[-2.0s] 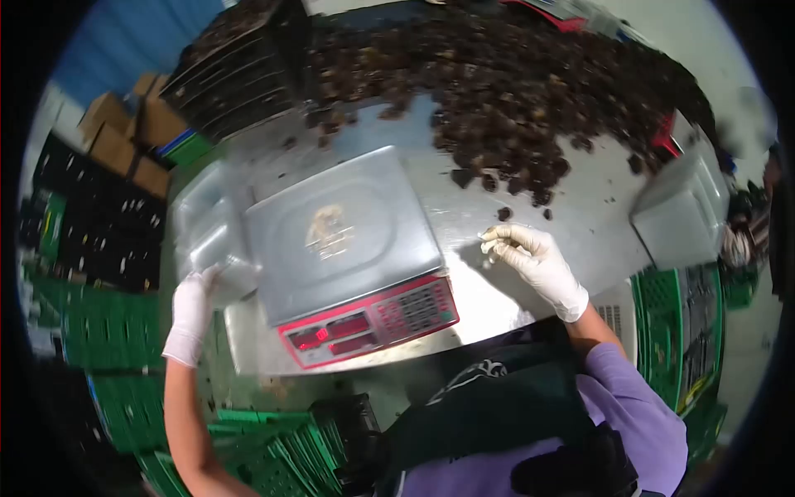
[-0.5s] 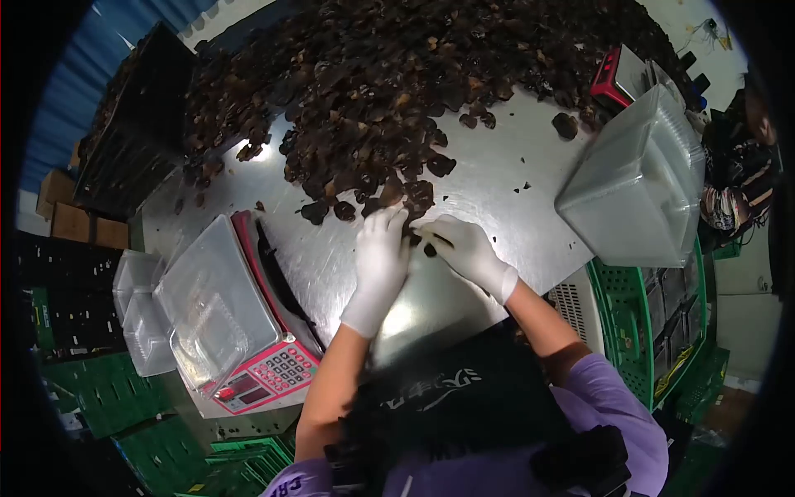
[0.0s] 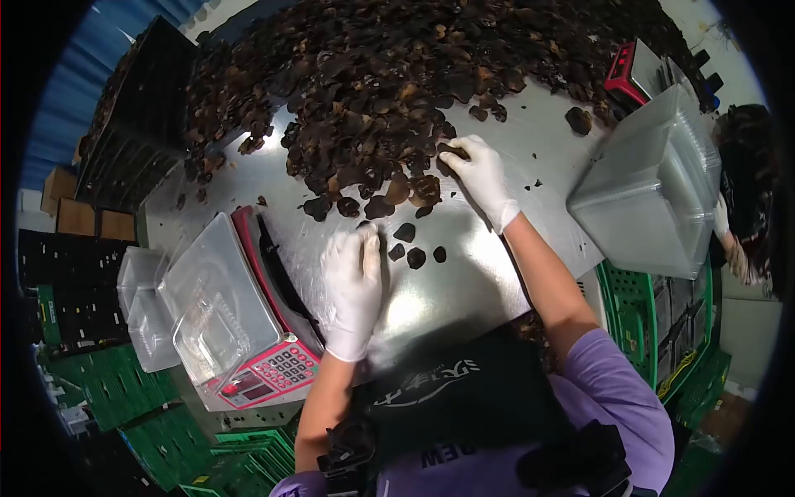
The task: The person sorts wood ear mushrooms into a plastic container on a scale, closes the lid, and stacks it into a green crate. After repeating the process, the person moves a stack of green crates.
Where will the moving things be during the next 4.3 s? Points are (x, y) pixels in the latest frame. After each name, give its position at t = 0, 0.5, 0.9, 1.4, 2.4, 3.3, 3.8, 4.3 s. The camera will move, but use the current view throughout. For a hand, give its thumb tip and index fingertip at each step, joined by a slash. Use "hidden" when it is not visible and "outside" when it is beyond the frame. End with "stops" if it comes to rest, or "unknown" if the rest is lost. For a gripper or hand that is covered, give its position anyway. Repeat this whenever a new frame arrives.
handful of wood ear mushrooms: hidden (377, 201) (348, 245) (386, 211) (389, 232) (304, 304) (204, 351) (209, 346)
left hand: (380, 243)/(377, 236) (375, 199)/(374, 196) (334, 229)/(345, 228) (391, 223)/(383, 199) (406, 251)/(396, 209) (302, 325)/(286, 301) (204, 350)/(181, 333) (276, 362)/(253, 337)
right hand: (447, 157)/(448, 149) (470, 181)/(464, 172) (461, 216)/(457, 211) (488, 245)/(496, 244) (468, 255)/(465, 246) (307, 321)/(292, 291) (194, 324)/(180, 302) (366, 223)/(359, 196)

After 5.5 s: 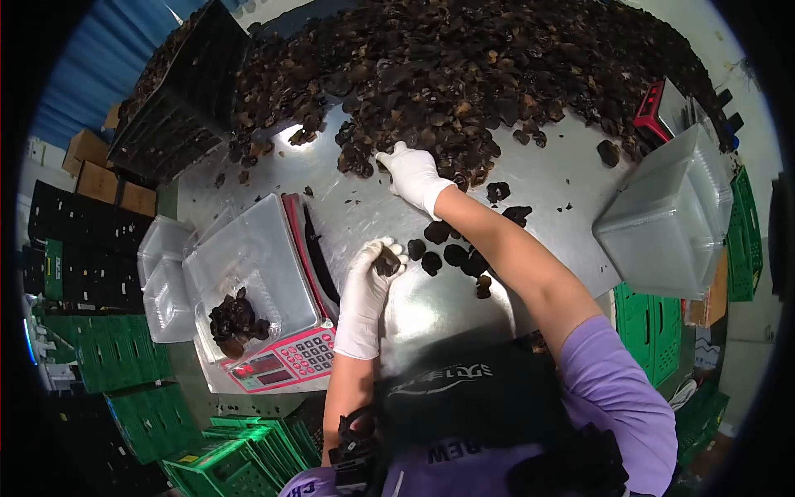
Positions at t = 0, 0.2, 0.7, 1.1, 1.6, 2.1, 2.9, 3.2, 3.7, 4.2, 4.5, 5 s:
handful of wood ear mushrooms: (386, 262) (387, 270) (389, 242) (391, 221) (435, 222) (377, 180) hidden hidden (393, 200) (391, 216) (389, 228) (386, 252)
left hand: (378, 246)/(388, 239) (378, 244)/(390, 248) (376, 180)/(371, 166) (393, 212)/(386, 217) (440, 226)/(426, 226) (381, 181)/(373, 176) (468, 252)/(476, 237) (395, 177)/(395, 168) (388, 188)/(393, 168) (409, 197)/(410, 207) (427, 203)/(417, 196) (367, 234)/(385, 222)
right hand: (396, 177)/(384, 159) (407, 175)/(391, 160) (419, 212)/(412, 208) (551, 211)/(535, 211) (527, 232)/(533, 214) (562, 286)/(566, 277) (575, 319)/(587, 316) (516, 210)/(522, 203) (535, 175)/(512, 167) (427, 174)/(434, 170) (552, 288)/(552, 275) (509, 237)/(486, 240)

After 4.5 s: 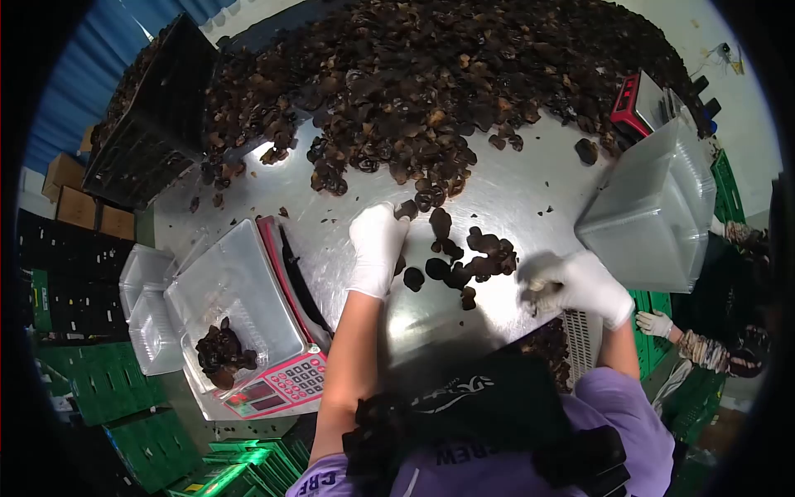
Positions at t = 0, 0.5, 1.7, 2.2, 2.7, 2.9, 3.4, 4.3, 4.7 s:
handful of wood ear mushrooms: (368, 249) (367, 275) (227, 347) stops
handful of wood ear mushrooms: hidden hidden hidden hidden (501, 229) (481, 210) (499, 191) (519, 204) (540, 213)
left hand: (404, 217)/(394, 211) (346, 261)/(364, 246) (346, 364)/(344, 350) (416, 289)/(411, 279) (395, 267)/(389, 241) (396, 252)/(389, 224) (414, 217)/(407, 206) (421, 205)/(415, 200) (397, 218)/(402, 203)
right hand: (538, 296)/(538, 282) (492, 252)/(468, 256) (488, 297)/(500, 266) (456, 285)/(456, 263) (499, 242)/(494, 224) (464, 221)/(470, 215) (491, 191)/(481, 182) (519, 198)/(511, 191) (553, 204)/(533, 182)

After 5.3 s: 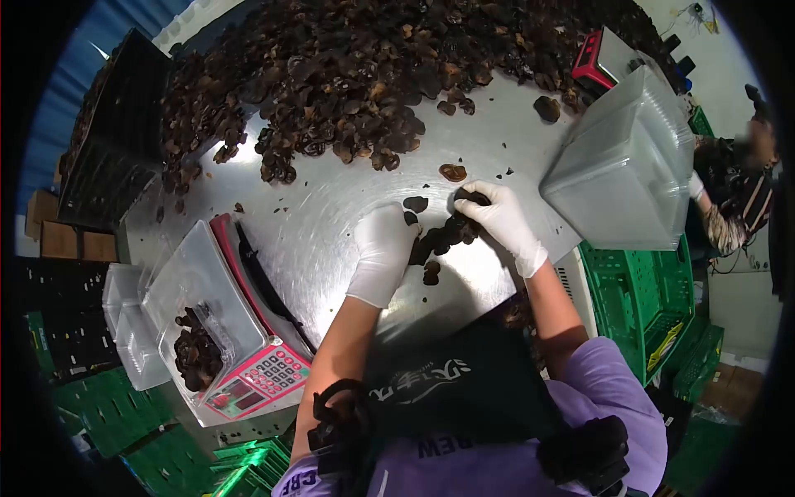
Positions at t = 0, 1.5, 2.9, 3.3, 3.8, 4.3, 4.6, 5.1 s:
handful of wood ear mushrooms: (471, 201) (193, 349) (193, 349) (193, 349) (193, 349) (193, 349) (193, 349) hidden
handful of wood ear mushrooms: hidden hidden (391, 256) (433, 238) (433, 274) (277, 316) (154, 380) (170, 371)
handful of wood ear mushrooms: hidden hidden (456, 172) (458, 183) (457, 221) (436, 224) (204, 321) (174, 347)
left hand: (419, 226)/(402, 220) (164, 349)/(157, 342) (400, 249)/(405, 230) (441, 246)/(429, 230) (433, 276)/(429, 270) (289, 315)/(274, 308) (162, 371)/(149, 370) (178, 367)/(147, 352)
right hand: (459, 207)/(461, 206) (208, 326)/(184, 296) (467, 172)/(459, 157) (464, 189)/(467, 179) (469, 231)/(458, 207) (440, 237)/(434, 227) (218, 329)/(200, 322) (192, 359)/(160, 336)

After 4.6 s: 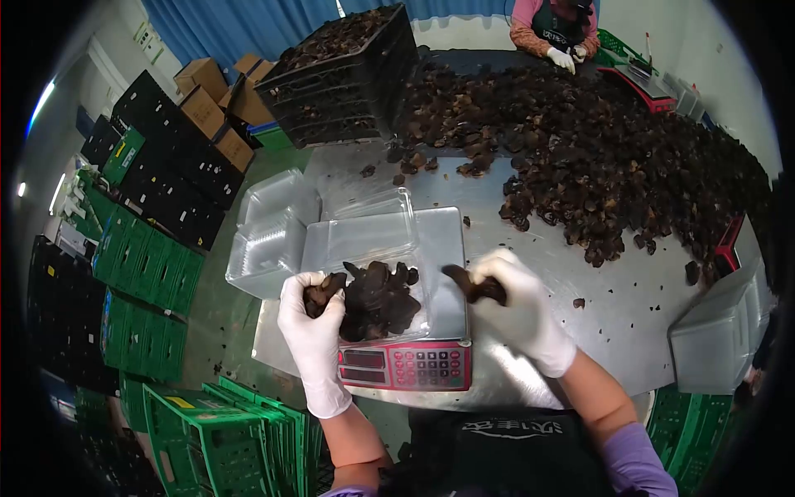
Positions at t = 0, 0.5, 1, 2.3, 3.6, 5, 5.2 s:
clear plastic clamshell container: (376, 285) (376, 285) (376, 285) (379, 277) (171, 426) hidden hidden
handful of wood ear mushrooms: (322, 294) (342, 300) hidden hidden hidden hidden hidden
handful of wood ear mushrooms: (477, 286) (384, 285) hidden hidden hidden hidden hidden
left hand: (340, 294)/(327, 283) (358, 304)/(331, 267) (275, 306)/(265, 289) (308, 231)/(318, 226) (183, 479)/(171, 462) (260, 274)/(265, 268) (254, 271)/(253, 265)
right hand: (481, 300)/(478, 284) (390, 307)/(382, 266) (470, 277)/(469, 250) (439, 333)/(430, 308) (311, 400)/(308, 366) (497, 375)/(493, 360) (541, 370)/(540, 354)

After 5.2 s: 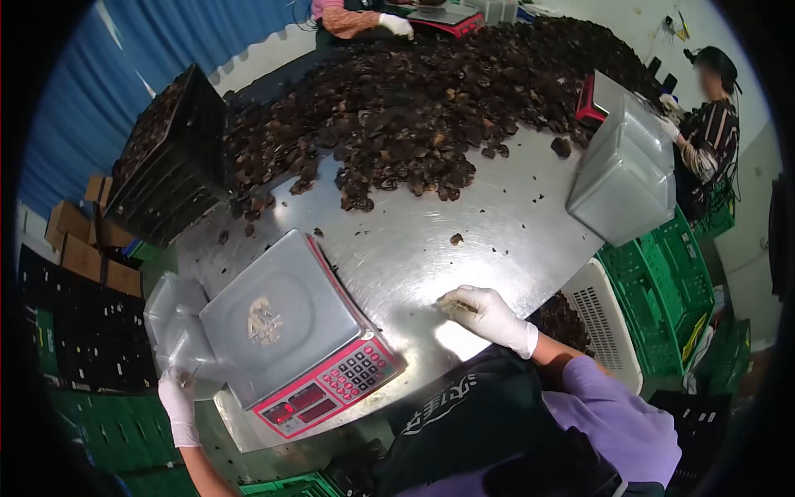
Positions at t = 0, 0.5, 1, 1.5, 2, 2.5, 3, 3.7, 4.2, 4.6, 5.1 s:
clear plastic clamshell container: (190, 352) (250, 343) (260, 356) stops
heap of wood ear mushrooms: (404, 130) (404, 130) (404, 130) (402, 123) (407, 140) (425, 190) (445, 207) (431, 205) stops
left hand: (186, 379)/(182, 374) (270, 387)/(263, 376) (382, 178)/(350, 155) (361, 75)/(338, 75) (375, 89)/(363, 98) (392, 139)/(386, 142) (416, 151)/(395, 134) (471, 324)/(455, 294) stops
right hand: (452, 316)/(441, 303) (480, 257)/(475, 252) (519, 194)/(521, 168) (436, 54)/(446, 46) (420, 76)/(427, 69) (432, 131)/(432, 121) (475, 145)/(470, 122) (510, 257)/(507, 236) (438, 197)/(451, 159) (410, 259)/(394, 236) (443, 151)/(440, 140)

